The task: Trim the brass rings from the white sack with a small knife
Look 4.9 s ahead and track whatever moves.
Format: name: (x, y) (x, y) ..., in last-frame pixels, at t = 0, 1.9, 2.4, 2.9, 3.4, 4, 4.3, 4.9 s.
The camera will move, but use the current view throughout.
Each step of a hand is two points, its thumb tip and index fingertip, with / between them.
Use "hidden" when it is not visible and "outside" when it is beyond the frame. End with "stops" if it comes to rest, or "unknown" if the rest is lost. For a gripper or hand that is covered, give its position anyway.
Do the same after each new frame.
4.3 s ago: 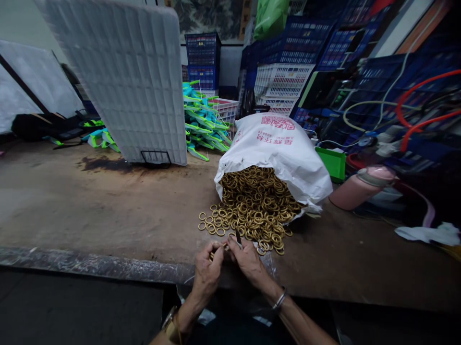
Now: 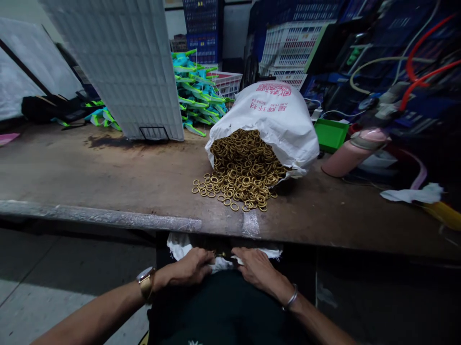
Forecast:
small knife with white-wrapped handle: hidden (251, 208) (261, 200) (251, 208) (258, 209) (250, 210) (248, 216) (241, 224)
brass ring: hidden hidden (244, 201) (238, 206) (241, 209) (238, 215) (237, 213) (232, 216)
left hand: (211, 270)/(212, 276) (253, 222)/(258, 232) (242, 199)/(240, 201) (239, 208)/(241, 211) (244, 210)/(243, 215) (241, 213)/(239, 221) (238, 211)/(235, 217) (236, 213)/(231, 221)
right hand: (242, 265)/(234, 258) (258, 209)/(251, 207) (248, 197)/(250, 203) (243, 202)/(243, 210) (246, 203)/(246, 212) (239, 209)/(241, 216) (245, 214)/(242, 217) (249, 227)/(241, 219)

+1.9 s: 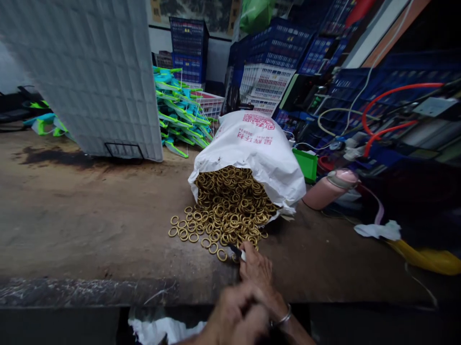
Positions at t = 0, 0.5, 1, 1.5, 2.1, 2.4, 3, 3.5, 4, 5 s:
small knife with white-wrapped handle: (240, 253) (254, 253) (243, 263) (252, 267) (242, 267) (239, 272) (230, 279) (219, 262) (220, 260) (234, 257)
brass ring: hidden (235, 255) (228, 261) (232, 268) (229, 279) (226, 272) (221, 283) (204, 280) (193, 287) hidden
left hand: (250, 298)/(256, 312) (232, 255)/(229, 251) (229, 267)/(231, 270) (237, 274)/(234, 279) (233, 279)/(229, 288) (229, 276)/(224, 281) (227, 281)/(220, 289) (205, 274)/(206, 283) (199, 263)/(198, 273) (222, 266)/(220, 276)
right hand: (247, 256)/(240, 251) (240, 252)/(241, 256) (233, 257)/(233, 265) (238, 260)/(238, 270) (229, 269)/(231, 276) (236, 270)/(231, 273) (239, 285)/(229, 271) (228, 266)/(224, 250) (234, 267)/(223, 250) (222, 256)/(224, 273)

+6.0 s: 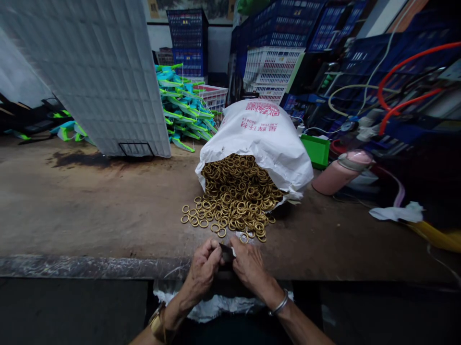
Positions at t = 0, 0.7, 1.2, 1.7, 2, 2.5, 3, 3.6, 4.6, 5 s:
small knife with white-wrapped handle: (230, 251) (222, 232) (223, 244) (233, 231) (233, 237) (229, 248) (223, 242) (214, 231) (227, 239) (227, 248)
brass ring: (220, 252) (207, 253) hidden hidden hidden hidden hidden hidden hidden hidden
brass ring: hidden hidden hidden (219, 239) (220, 240) (219, 245) (216, 255) hidden hidden hidden
left hand: (223, 247)/(218, 258) (207, 248)/(211, 247) (218, 239)/(217, 245) (223, 240)/(222, 250) (221, 241)/(220, 250) (217, 242)/(216, 251) (214, 254)/(212, 264) (196, 244)/(198, 246) (214, 248)/(213, 258) (216, 253)/(216, 265)
right hand: (239, 257)/(230, 249) (230, 237)/(226, 231) (225, 245)/(219, 242) (222, 230)/(220, 238) (221, 236)/(224, 243) (229, 250)/(222, 249) (232, 249)/(225, 244) (221, 236)/(218, 228) (218, 243)/(219, 249) (217, 247)/(217, 256)

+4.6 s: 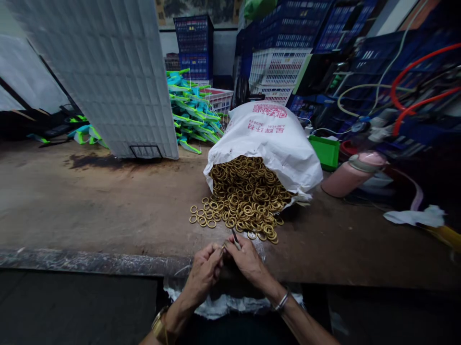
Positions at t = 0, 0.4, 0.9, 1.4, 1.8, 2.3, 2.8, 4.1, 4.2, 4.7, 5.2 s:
small knife with white-wrapped handle: (236, 240) (236, 248) (229, 255) (228, 255) (229, 228) (231, 229) (245, 231) (231, 248) (230, 247) (238, 246) (238, 251)
bunch of brass rings: hidden hidden hidden hidden (209, 278) (206, 271) hidden hidden hidden (203, 265) (203, 264)
left hand: (223, 247)/(222, 258) (225, 252)/(225, 264) (224, 251)/(220, 260) (220, 251)/(219, 264) (217, 254)/(220, 266) (213, 249)/(213, 256) (227, 247)/(230, 241) (225, 240)/(224, 252) (224, 239)/(224, 253) (208, 241)/(209, 252) (208, 245)/(208, 251)
right hand: (227, 243)/(228, 249) (226, 246)/(226, 255) (238, 262)/(228, 256) (236, 262)/(228, 252) (238, 234)/(234, 226) (239, 233)/(233, 230) (235, 241)/(233, 240) (239, 251)/(233, 246) (239, 251)/(233, 244) (238, 249)/(237, 246) (239, 253)/(238, 252)

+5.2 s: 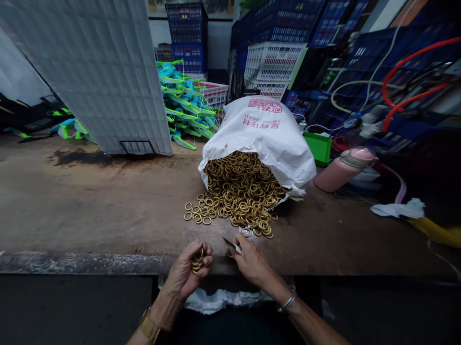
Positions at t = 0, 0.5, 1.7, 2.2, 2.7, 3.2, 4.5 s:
small knife with white-wrapped handle: (233, 246) (239, 237) (223, 247) (211, 229) (208, 228) (226, 232) (221, 242)
bunch of brass rings: (197, 262) hidden hidden (201, 271) (193, 264) (200, 247) (203, 248)
brass ring: (230, 252) (223, 250) (211, 244) (208, 249) hidden hidden hidden
left hand: (203, 242)/(203, 248) (223, 252)/(225, 253) (214, 240)/(212, 251) (207, 249)/(210, 260) (195, 243)/(199, 247) (214, 239)/(213, 241) (216, 239)/(211, 249)
right hand: (234, 248)/(233, 248) (223, 240)/(225, 246) (234, 256)/(222, 247) (220, 232)/(216, 227) (218, 230)/(212, 226) (215, 238)/(219, 244) (231, 251)/(220, 243)

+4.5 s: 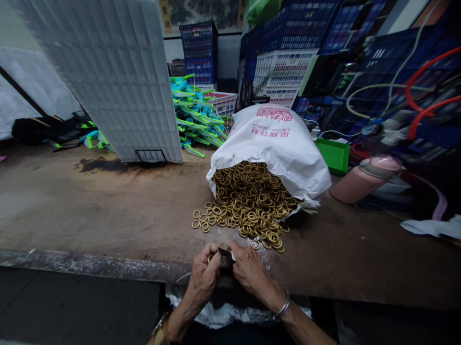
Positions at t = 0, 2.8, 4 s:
small knife with white-wrapped handle: (229, 253) (247, 234) (241, 246)
bunch of brass rings: (210, 259) hidden (223, 271)
brass ring: hidden (231, 236) (230, 248)
left hand: (223, 250)/(218, 260) (229, 239)/(229, 244) (229, 248)/(225, 258)
right hand: (239, 263)/(227, 254) (235, 233)/(235, 237) (235, 245)/(231, 251)

